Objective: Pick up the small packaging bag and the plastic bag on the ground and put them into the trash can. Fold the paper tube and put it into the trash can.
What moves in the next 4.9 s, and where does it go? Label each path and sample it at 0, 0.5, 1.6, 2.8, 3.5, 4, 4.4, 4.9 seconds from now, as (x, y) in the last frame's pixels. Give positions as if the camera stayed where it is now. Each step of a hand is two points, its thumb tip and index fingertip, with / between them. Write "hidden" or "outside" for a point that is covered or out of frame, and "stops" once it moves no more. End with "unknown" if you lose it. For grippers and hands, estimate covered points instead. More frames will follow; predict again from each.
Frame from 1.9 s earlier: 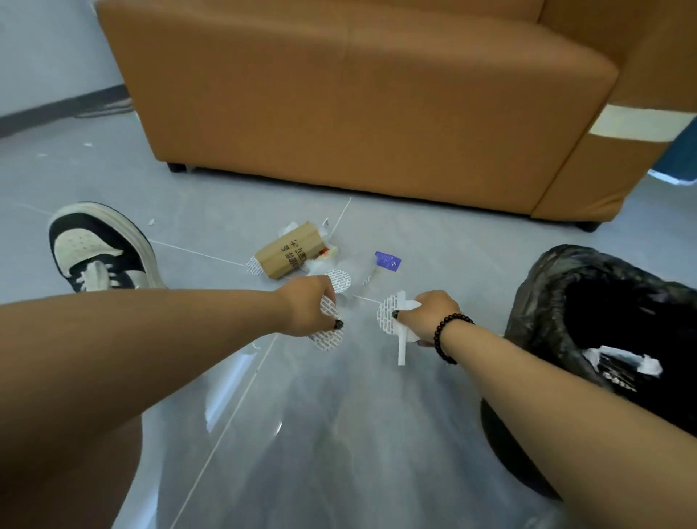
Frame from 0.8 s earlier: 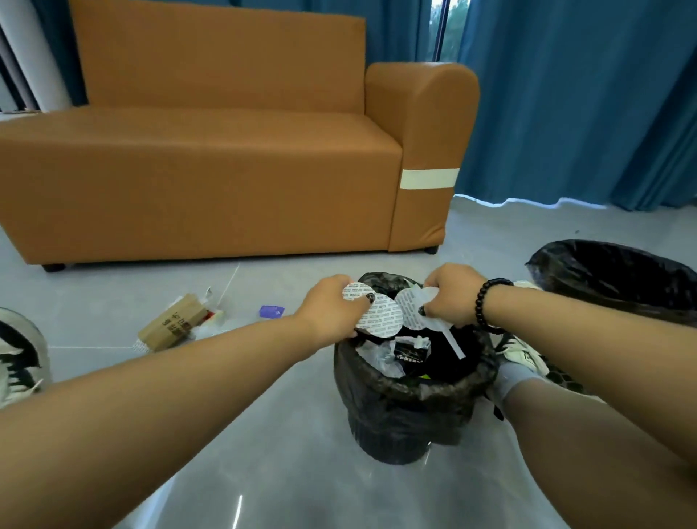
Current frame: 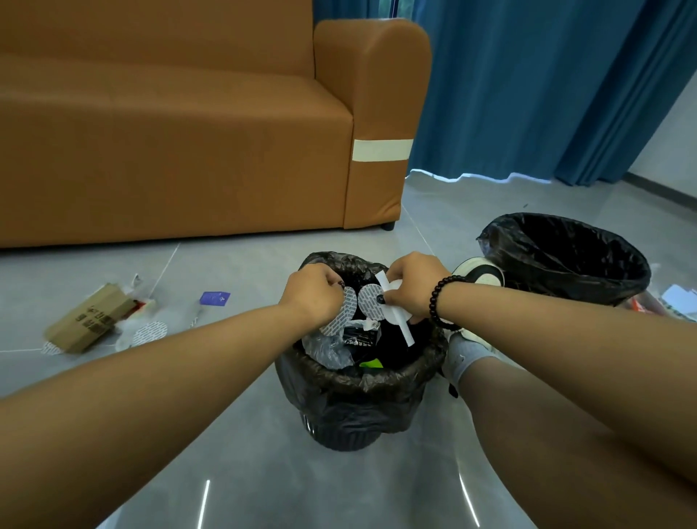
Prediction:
bunch of round printed seals: (342, 312) (325, 311) stops
round seal with white paper strip: (380, 302) (348, 308) stops
brown cardboard tube: (89, 319) (89, 319) (86, 317) (97, 329) (143, 332) (127, 312) (78, 313) (146, 354)
small translucent packaging bag: hidden hidden hidden (92, 261) (146, 267) (190, 272) (297, 253) (396, 332)
left hand: (335, 282)/(344, 284) (280, 280)/(295, 280) (65, 347)/(38, 325) (47, 327)/(59, 347) (93, 366)/(110, 315) (71, 357)/(83, 300) (29, 354)/(34, 302) (98, 390)/(120, 340)
right hand: (382, 294)/(389, 291) (363, 277)/(359, 282) (151, 325)/(153, 332) (180, 352)/(197, 327) (240, 251)/(232, 227) (215, 274)/(200, 258) (353, 242)/(339, 233) (411, 290)/(400, 300)

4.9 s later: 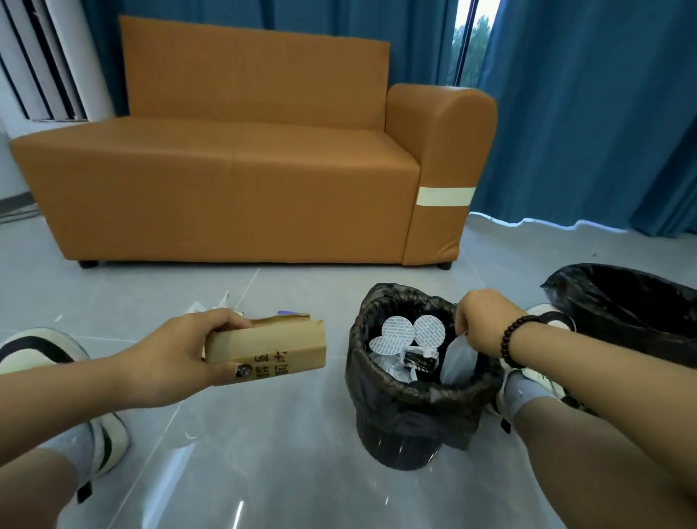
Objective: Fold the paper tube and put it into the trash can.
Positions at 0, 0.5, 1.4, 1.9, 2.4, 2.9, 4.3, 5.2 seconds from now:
brown cardboard tube: (267, 349) (289, 359) (311, 357) (311, 290) (312, 282) (304, 314) (320, 328) (306, 319)
small translucent packaging bag: (458, 360) (436, 354) stops
left hand: (238, 370)/(255, 335) (264, 377)/(282, 344) (288, 372)/(305, 340) (303, 313)/(301, 276) (347, 345)/(350, 282) (280, 291)/(252, 237) (287, 289)/(286, 274) (288, 308)/(280, 287)
right hand: (474, 325)/(462, 333) (436, 316)/(440, 316) (445, 323)/(441, 329) (411, 268)/(408, 281) (319, 264)/(356, 241) (346, 265)/(345, 228) (338, 274)/(328, 235) (334, 282)/(323, 242)

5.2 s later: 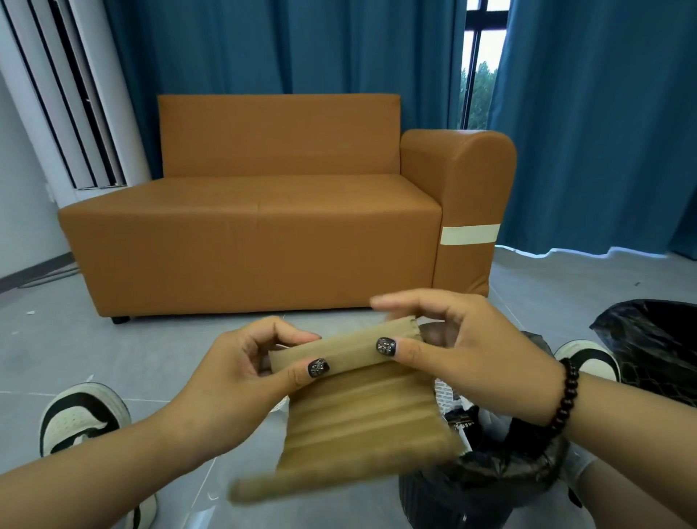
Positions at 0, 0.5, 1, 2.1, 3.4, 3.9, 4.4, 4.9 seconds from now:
brown cardboard tube: (354, 398) (350, 397) (368, 393) (359, 380) (498, 412) (483, 422) (500, 417) (497, 420)
ribbed black trash can with liner: (485, 458) (485, 458) (485, 458) (485, 458) (467, 429) (464, 433) (476, 434) (480, 418)
left hand: (333, 384)/(322, 359) (335, 384)/(338, 366) (346, 385)/(356, 389) (359, 418)/(353, 382) (488, 479)/(499, 467) (491, 481)/(503, 465) (482, 458)/(487, 451) (446, 425)/(444, 434)
right hand: (382, 353)/(367, 310) (393, 382)/(366, 335) (406, 369)/(382, 364) (418, 385)/(364, 329) (498, 402)/(478, 368) (484, 403)/(482, 392) (500, 396)/(488, 372) (440, 365)/(427, 353)

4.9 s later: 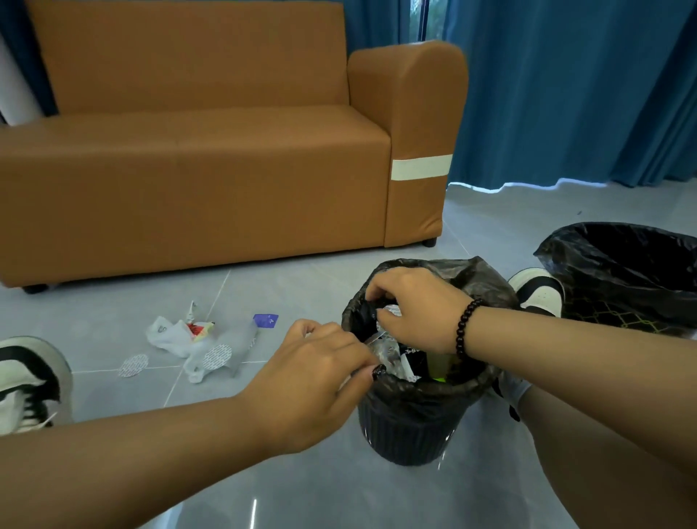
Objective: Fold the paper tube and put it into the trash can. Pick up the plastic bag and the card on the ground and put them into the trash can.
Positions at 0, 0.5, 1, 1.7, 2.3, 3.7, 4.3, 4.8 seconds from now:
round printed seal: (133, 365) (133, 365) (133, 365) (151, 355) (201, 418) hidden (239, 446) (293, 323)
round printed seal: (217, 356) (217, 356) (217, 356) (216, 372) (252, 489) outside (302, 439) (313, 336)
clear plastic zip bag: (237, 344) (237, 344) (237, 344) (225, 366) (248, 468) outside stops
white plastic bag with red print: (184, 338) (184, 338) (184, 338) (189, 335) (232, 394) (275, 492) stops
purple card: (265, 320) (265, 320) (265, 320) (256, 326) (286, 402) (355, 462) stops
left hand: (374, 366)/(375, 375) (214, 366)/(210, 384) (215, 380)/(209, 370) (211, 341)/(187, 331) (246, 417)/(237, 408) (267, 527)/outside (221, 460)/(222, 456) (280, 326)/(287, 331)
right hand: (374, 303)/(360, 291) (282, 332)/(278, 320) (232, 341)/(241, 326) (218, 362)/(236, 325) (253, 462)/(264, 402) outside (305, 411)/(291, 413) (321, 316)/(316, 312)

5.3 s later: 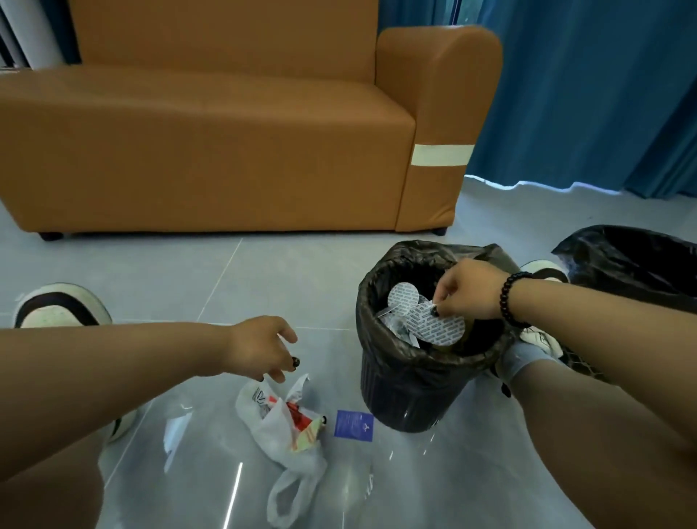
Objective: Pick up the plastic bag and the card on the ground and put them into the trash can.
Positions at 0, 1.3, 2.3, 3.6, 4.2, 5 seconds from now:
pair of round seals, plain and printed: hidden hidden (364, 491) (429, 288) hidden hidden
clear plastic zip bag: (348, 480) (343, 508) (294, 427) (281, 333) (300, 289) (267, 336)
left hand: (298, 361)/(298, 343) (287, 465)/(300, 444) (275, 434)/(270, 412) (286, 330)/(277, 307) (296, 271)/(283, 261) (198, 264)/(237, 252)
right hand: (432, 308)/(434, 311) (354, 485)/(349, 445) (363, 438)/(386, 456) (439, 292)/(439, 284) (355, 263)/(345, 218) (328, 249)/(331, 225)

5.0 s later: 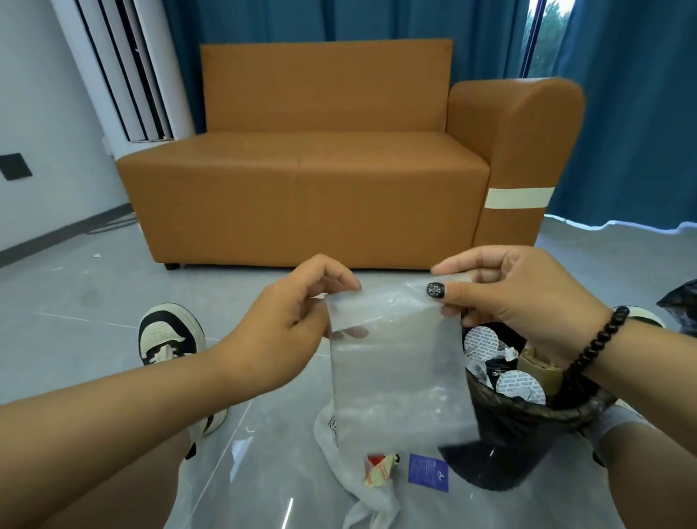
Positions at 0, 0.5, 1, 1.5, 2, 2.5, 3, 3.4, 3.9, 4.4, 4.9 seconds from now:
clear plastic zip bag: (400, 365) (394, 349) (436, 349) (445, 350) (446, 371) (452, 369) (443, 345) (441, 322) (469, 309) (508, 350) (487, 372)
left hand: (320, 302)/(353, 295) (374, 301)/(379, 263) (411, 283)/(402, 284) (408, 289)/(401, 279) (413, 322)/(400, 305) (407, 323)/(420, 345) (417, 331)/(414, 314) (417, 321)/(416, 307) (442, 318)/(429, 315) (439, 367)/(437, 360) (416, 394)/(419, 391)
right hand: (431, 297)/(429, 274) (456, 303)/(444, 281) (468, 297)/(465, 283) (479, 300)/(467, 284) (461, 312)/(443, 295) (460, 319)/(456, 327) (463, 319)/(451, 309) (468, 309)/(448, 295) (491, 301)/(491, 263) (510, 323)/(508, 301) (483, 351)/(492, 355)

